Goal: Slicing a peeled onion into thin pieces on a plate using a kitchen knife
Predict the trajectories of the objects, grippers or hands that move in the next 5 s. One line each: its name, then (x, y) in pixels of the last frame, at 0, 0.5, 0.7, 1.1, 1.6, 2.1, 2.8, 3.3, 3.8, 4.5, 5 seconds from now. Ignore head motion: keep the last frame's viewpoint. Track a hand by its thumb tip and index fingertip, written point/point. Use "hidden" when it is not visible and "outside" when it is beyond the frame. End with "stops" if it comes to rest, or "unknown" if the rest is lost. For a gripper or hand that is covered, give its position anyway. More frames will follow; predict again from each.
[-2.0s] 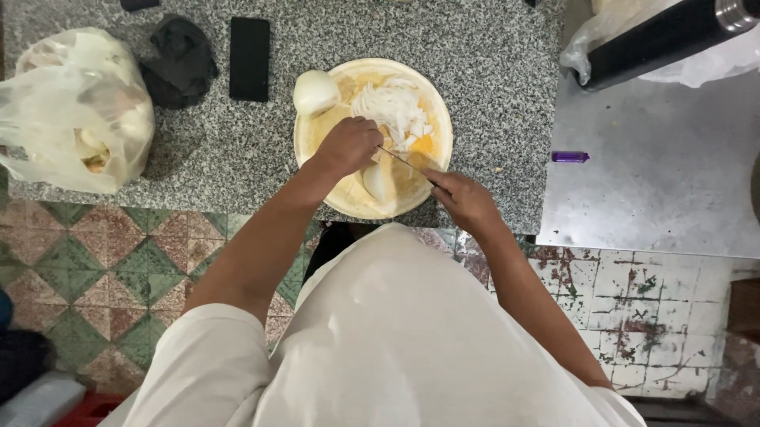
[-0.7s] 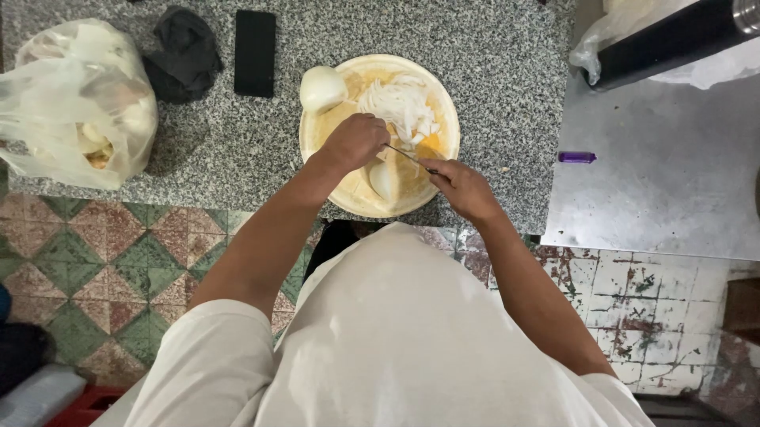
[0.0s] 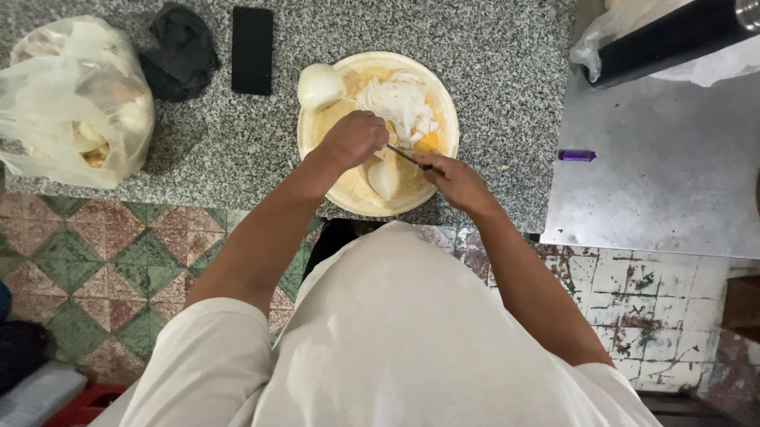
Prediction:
kitchen knife with black handle: (411, 159) (417, 160) (422, 147) (439, 173) (420, 155) (417, 152) (430, 165) (414, 174) (420, 180) (397, 157) (398, 163)
peeled onion half: (384, 178) (384, 178) (384, 178) (384, 178) (384, 178) (384, 178) (384, 178) (388, 171) (389, 163) (383, 160) (382, 161)
left hand: (380, 148)/(376, 146) (381, 139)/(376, 142) (382, 117)/(386, 116) (377, 113)/(379, 110) (357, 113)/(369, 100) (351, 126)/(360, 110) (365, 143)/(371, 127) (385, 176)/(386, 153) (390, 174)/(385, 151) (386, 171)/(378, 160) (387, 171)/(381, 160)
right hand: (429, 171)/(415, 156) (438, 178)/(428, 162) (444, 170)/(436, 151) (466, 191)/(463, 175) (440, 171)/(437, 154) (440, 176)/(438, 160) (450, 189)/(451, 177) (428, 192)/(427, 178) (435, 206)/(434, 184) (408, 188)/(404, 165) (416, 198)/(412, 173)

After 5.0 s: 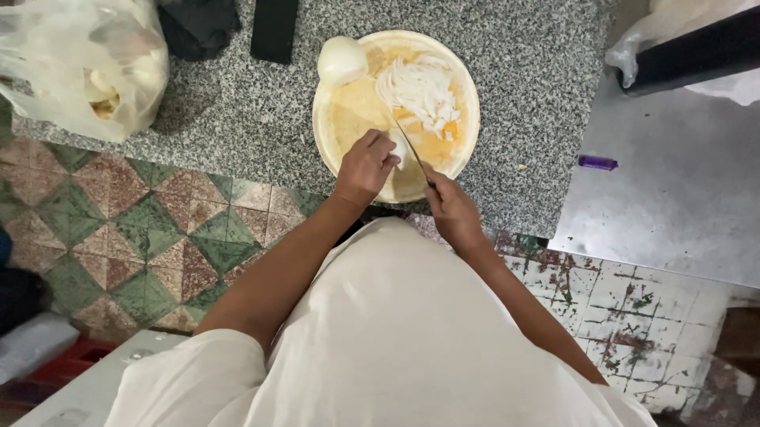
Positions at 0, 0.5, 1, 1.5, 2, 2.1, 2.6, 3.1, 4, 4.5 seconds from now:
kitchen knife with black handle: (413, 152) (423, 167) (423, 170) (412, 156) (411, 156) (407, 151) (410, 158) (416, 170) (413, 165) (409, 157)
right hand: (427, 189)/(426, 164) (434, 196)/(430, 172) (429, 198)/(428, 176) (421, 186)/(423, 171) (420, 188)/(423, 179) (415, 183)/(420, 173) (419, 191)/(423, 186) (421, 201)/(430, 199) (421, 198)/(429, 195) (417, 191)/(424, 187)

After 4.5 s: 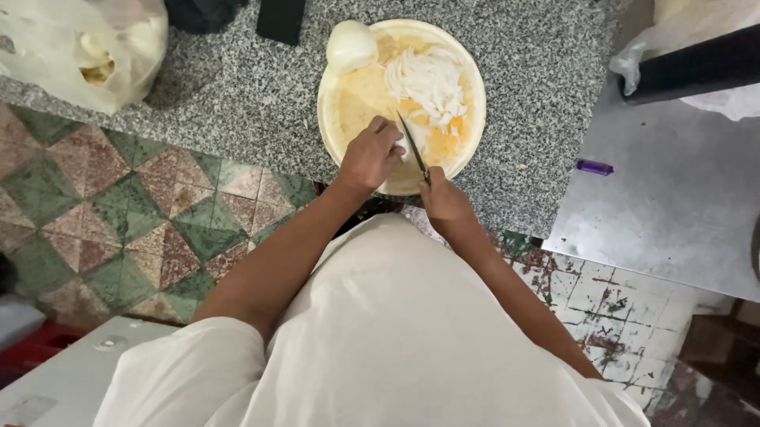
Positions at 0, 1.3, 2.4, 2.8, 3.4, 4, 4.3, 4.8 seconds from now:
kitchen knife with black handle: (414, 149) (416, 152) (418, 165) (410, 149) (415, 157) (410, 158) (415, 165) (410, 152)
right hand: (421, 184)/(428, 180) (422, 188)/(431, 187) (422, 199)/(434, 200) (415, 185)/(426, 184) (419, 194)/(430, 193) (414, 189)/(423, 190) (419, 198)/(430, 198) (414, 187)/(425, 189)

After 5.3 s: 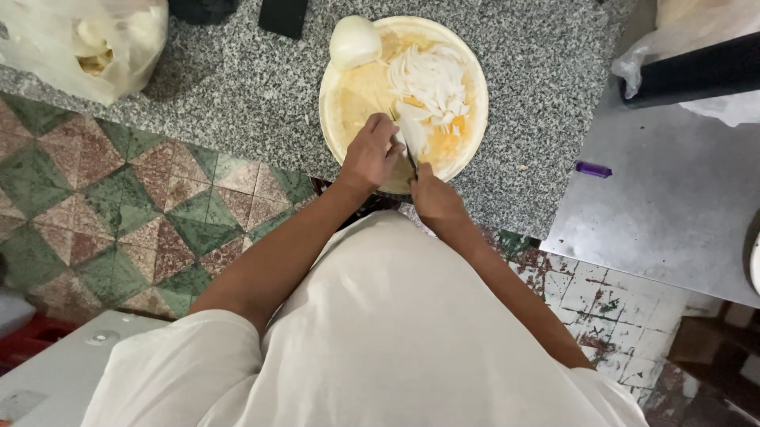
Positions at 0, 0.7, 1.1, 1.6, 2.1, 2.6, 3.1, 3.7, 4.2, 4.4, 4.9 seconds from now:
kitchen knife with black handle: (410, 154) (410, 155) (404, 144) (414, 172) (410, 157) (404, 147) (412, 170) (409, 157) (401, 141) (398, 135) (411, 170)
right hand: (412, 180)/(421, 178) (413, 191)/(424, 191) (408, 180)/(416, 179) (415, 194)/(426, 195) (414, 190)/(423, 192) (407, 183)/(416, 183) (413, 198)/(424, 199) (411, 195)/(423, 194) (404, 178)/(413, 177) (405, 174)/(411, 173) (414, 195)/(422, 193)

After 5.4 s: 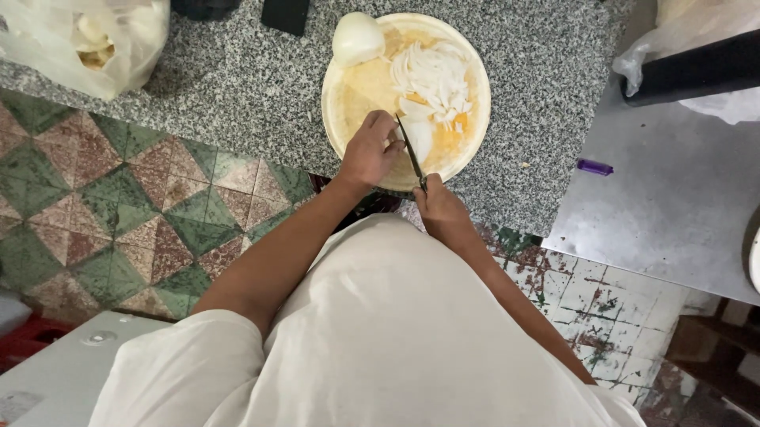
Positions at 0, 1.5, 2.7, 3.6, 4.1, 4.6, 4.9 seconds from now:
kitchen knife with black handle: (412, 154) (417, 163) (422, 160) (414, 155) (411, 157) (422, 171) (438, 176)
left hand: (405, 145)/(395, 129) (396, 144)/(398, 128) (398, 148)/(395, 143) (402, 148)/(393, 143) (400, 151)/(392, 143) (401, 147)/(395, 142) (394, 119)/(401, 115)
right hand: (415, 189)/(427, 193) (429, 199)/(441, 200) (440, 187)/(449, 188) (425, 177)/(435, 175) (413, 182)/(422, 183) (433, 199)/(445, 198) (453, 211)/(462, 206)

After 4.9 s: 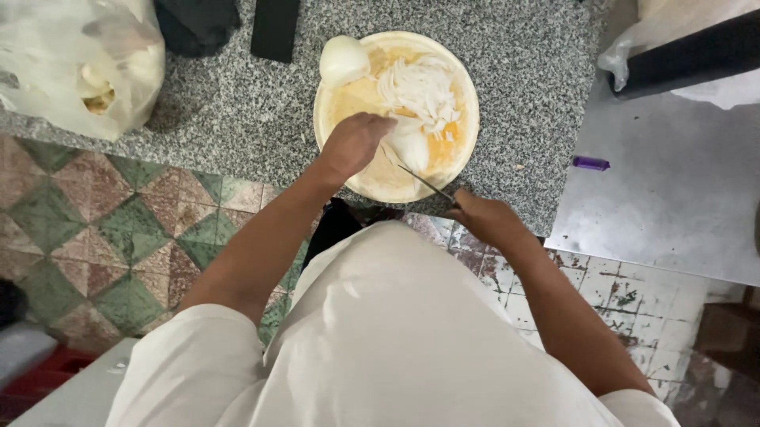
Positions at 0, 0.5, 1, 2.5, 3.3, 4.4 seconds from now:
kitchen knife with black handle: (431, 186) (445, 177) (451, 203) (432, 190) (393, 188) (444, 180)
pile of onion slices: (418, 90) (418, 90) (418, 90) (429, 101) (425, 98) (425, 95)
left hand: (385, 134)/(392, 129) (402, 115)/(406, 86) (408, 154)/(416, 145) (401, 107)/(427, 80) (411, 95)/(416, 91) (398, 102)/(421, 97)
right hand: (449, 220)/(458, 214) (461, 210)/(471, 207) (462, 237)/(473, 234) (430, 221)/(444, 224) (396, 218)/(410, 222) (454, 201)/(461, 194)

